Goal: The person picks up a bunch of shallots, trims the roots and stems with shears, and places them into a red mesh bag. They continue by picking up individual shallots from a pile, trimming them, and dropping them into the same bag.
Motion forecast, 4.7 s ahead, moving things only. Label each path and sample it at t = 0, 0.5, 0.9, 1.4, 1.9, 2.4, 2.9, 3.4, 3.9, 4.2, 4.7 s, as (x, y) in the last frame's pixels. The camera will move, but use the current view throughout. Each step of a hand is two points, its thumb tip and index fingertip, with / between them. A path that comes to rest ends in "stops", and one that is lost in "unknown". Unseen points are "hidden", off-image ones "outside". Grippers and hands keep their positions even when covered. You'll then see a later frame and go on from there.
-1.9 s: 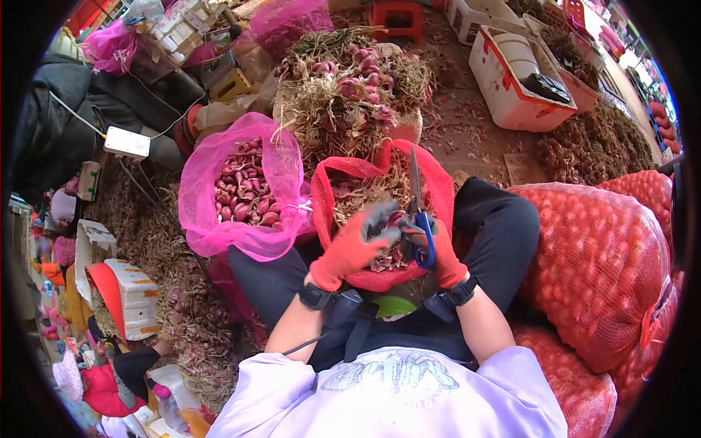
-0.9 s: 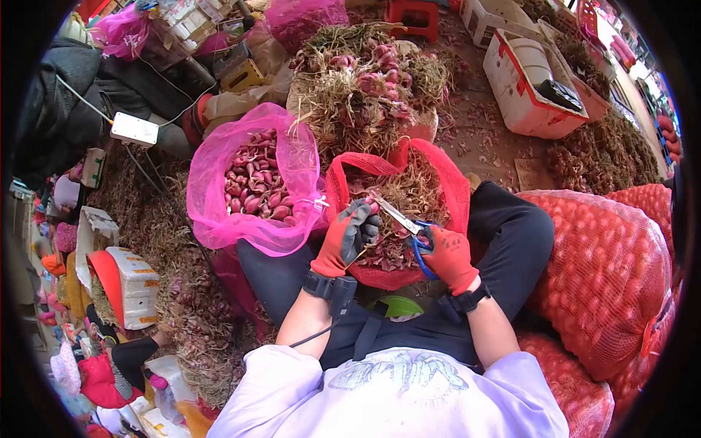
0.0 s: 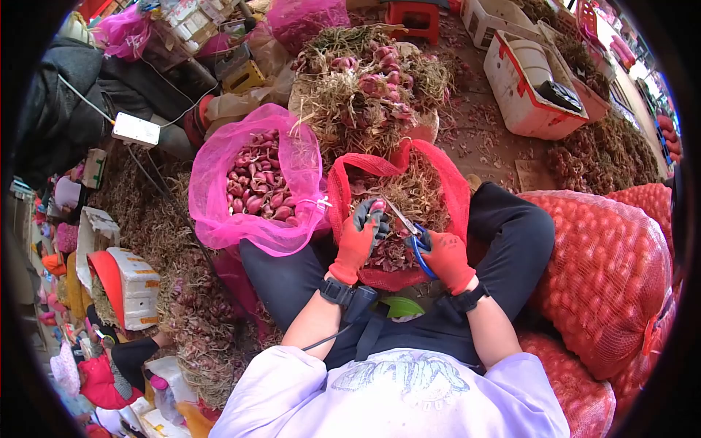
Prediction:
blue-handled shears: (413, 232) (410, 227) (411, 225) (414, 223) (410, 226) (421, 220) (411, 225) (411, 229) (411, 232) (430, 215) (487, 164)
small purple shallot: (377, 207) (373, 203) (373, 199) (374, 200) (374, 202) (374, 201) (373, 205) (372, 205) (382, 213) (253, 179) hidden
left hand: (376, 214)/(378, 202) (372, 217)/(372, 192) (371, 207)/(370, 190) (373, 205)/(368, 189) (377, 213)/(367, 189) (362, 201)/(372, 195) (363, 203)/(371, 199) (364, 202)/(368, 200) (367, 204)/(377, 207) (255, 179)/(247, 168) (405, 120)/(404, 127)
right hand: (409, 249)/(426, 240) (413, 250)/(429, 237) (410, 246)/(423, 233) (405, 248)/(421, 227) (409, 246)/(423, 236) (410, 239)/(423, 224) (408, 246)/(427, 233) (409, 250)/(428, 240) (409, 248)/(424, 243) (428, 232)/(438, 226) (480, 176)/(474, 176)

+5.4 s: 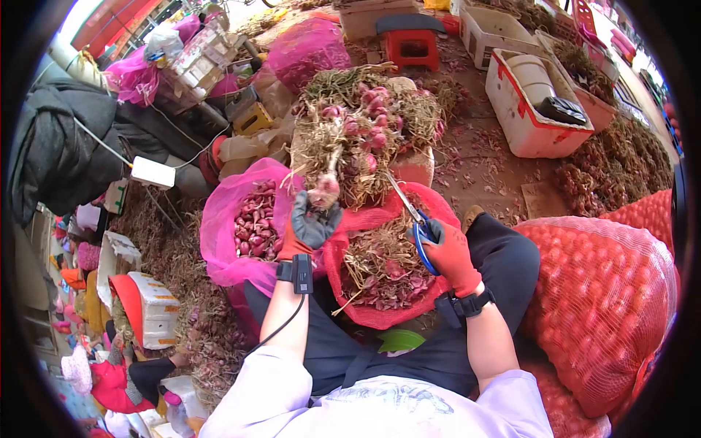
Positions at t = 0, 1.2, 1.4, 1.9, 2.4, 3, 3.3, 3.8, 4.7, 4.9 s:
blue-handled shears: (416, 217) (361, 200) (352, 197) (364, 200) (382, 205) (399, 263) (402, 260) (407, 251) (452, 243) (441, 270)
shallot cluster: (325, 189) (302, 190) (306, 190) (307, 190) (310, 191) (386, 278) (389, 277) (366, 271) (346, 200) (351, 227)
left hand: (299, 189)/(316, 187) (310, 198)/(298, 181) (315, 201)/(301, 184) (314, 201)/(301, 187) (309, 203)/(310, 199) (380, 270)/(395, 273) (376, 269)/(392, 270) (359, 260)/(369, 254) (339, 192)/(348, 193) (342, 218)/(354, 215)
right hand: (414, 234)/(420, 232) (361, 214)/(362, 224) (350, 203)/(357, 220) (361, 209)/(363, 219) (379, 218)/(381, 226) (387, 280)/(392, 262) (389, 273)/(389, 262) (397, 264)/(392, 261) (453, 252)/(451, 248) (443, 290)/(453, 278)

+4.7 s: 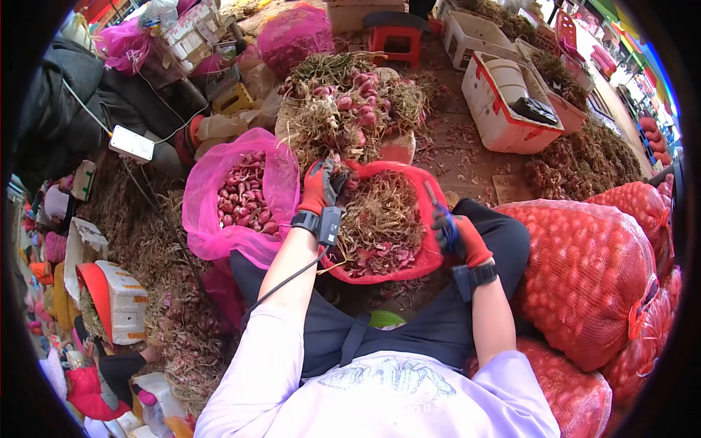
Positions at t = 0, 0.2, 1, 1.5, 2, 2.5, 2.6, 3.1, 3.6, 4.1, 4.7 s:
blue-handled shears: (440, 212) (434, 235) (401, 214) (401, 216) (396, 216) (388, 224) (384, 229) stops
shallot cluster: (338, 171) (347, 194) (384, 226) (382, 233) (383, 232) (348, 218) (344, 218) (359, 226) (364, 226) (354, 217) (359, 219)
left hand: (332, 163)/(341, 165) (338, 185)/(349, 183) (377, 234)/(380, 217) (381, 236)/(384, 230) (380, 240)/(375, 213) (336, 209)/(348, 214) (330, 206)/(343, 210) (346, 217)/(361, 214) (360, 218)/(367, 218) (354, 222)/(353, 212) (360, 219)/(360, 208)
right hand: (442, 220)/(439, 217) (438, 253)/(445, 243) (395, 228)/(394, 223) (393, 236)/(392, 227) (392, 231)/(390, 223) (380, 249)/(393, 223) (377, 256)/(392, 226) (386, 249)/(403, 230) (391, 246)/(402, 241) (386, 249)/(402, 234) (385, 247)/(396, 240)

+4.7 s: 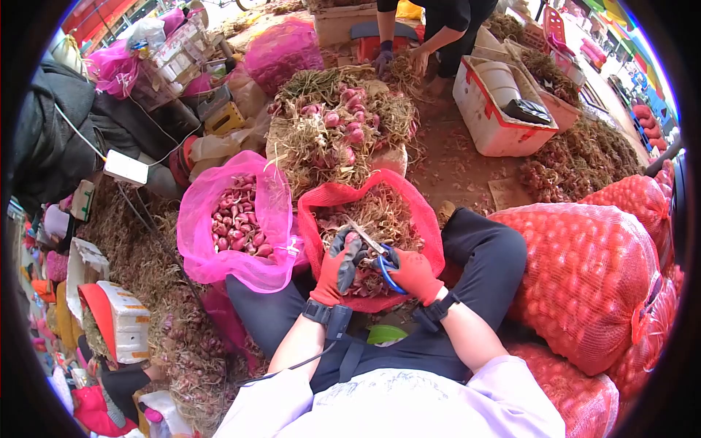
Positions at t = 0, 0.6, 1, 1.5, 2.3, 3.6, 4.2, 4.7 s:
blue-handled shears: (380, 251) (378, 248) (380, 252) (382, 253) (383, 252) (384, 243) (377, 243) (394, 238)
shallot cluster: (352, 239) (343, 234) (344, 236) (344, 238) (349, 238) (373, 253) (372, 254) (355, 254)
left hand: (352, 239)/(352, 227) (340, 242)/(336, 223) (344, 239)/(342, 225) (347, 239)/(346, 229) (351, 243)/(348, 228) (381, 267)/(373, 240) (372, 255)/(377, 246) (345, 238)/(358, 247)
right hand: (379, 265)/(390, 257) (377, 269)/(395, 252) (386, 267)/(398, 259) (382, 265)/(398, 260) (381, 265)/(398, 262) (381, 258)/(382, 251) stops

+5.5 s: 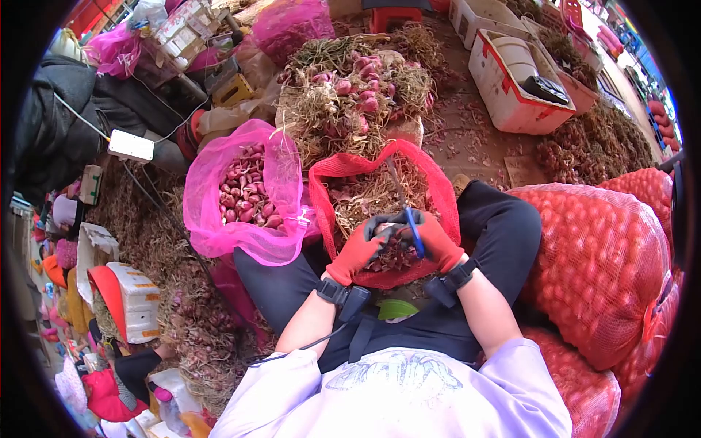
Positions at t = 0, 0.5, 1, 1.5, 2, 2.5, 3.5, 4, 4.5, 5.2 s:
blue-handled shears: (406, 210) (400, 222) (399, 225) (421, 235) (412, 214) (422, 201) (418, 205) (413, 213) (419, 201) (418, 202)
shallot cluster: (384, 230) (346, 221) (351, 221) (371, 205) (379, 211) (389, 218) (389, 225) (389, 226) (383, 220) (383, 215)
left hand: (387, 232)/(391, 223) (336, 204)/(346, 209) (348, 210)/(356, 212) (369, 218)/(365, 206) (400, 228)/(397, 221) (382, 223)/(393, 217) (395, 237)/(392, 219) (393, 240)/(388, 226) (388, 229)/(384, 220) (382, 220)/(383, 210)
right hand: (398, 227)/(394, 220) (396, 242)/(406, 229) (392, 248)/(400, 230) (410, 236)/(406, 235) (401, 235)/(392, 224) (406, 218)/(397, 214) (404, 224)/(401, 221) (397, 228)/(399, 223) (404, 217)/(407, 205) (403, 217)/(403, 208)

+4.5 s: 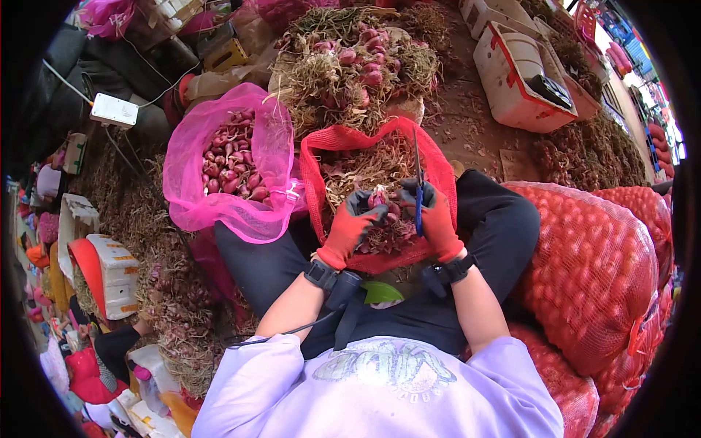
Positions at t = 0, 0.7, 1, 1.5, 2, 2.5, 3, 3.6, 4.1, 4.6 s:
blue-handled shears: (418, 184) (417, 185) (415, 188) (400, 194) (405, 195) (420, 185) (417, 188) (391, 202) (389, 200) (396, 209)
shallot cluster: (379, 200) (379, 195) (382, 193) (376, 195) (397, 203) (375, 186) (375, 187) (358, 180) stops
left hand: (384, 211)/(380, 201) (377, 200)/(379, 190) (380, 202)/(386, 193) (374, 200)/(375, 186) (392, 222)/(395, 198) (370, 195)/(371, 177) (373, 195)/(373, 179) (360, 190)/(358, 172) (354, 187)/(352, 169) (350, 187)/(348, 168)
right hand: (402, 200)/(405, 187) (401, 200)/(401, 190) (399, 203)/(398, 193) (391, 206)/(395, 190) (397, 209)/(397, 203) (403, 198)/(403, 190) (400, 199)/(406, 195) (386, 217)/(401, 214) (385, 219)/(405, 209) (387, 218)/(390, 236)

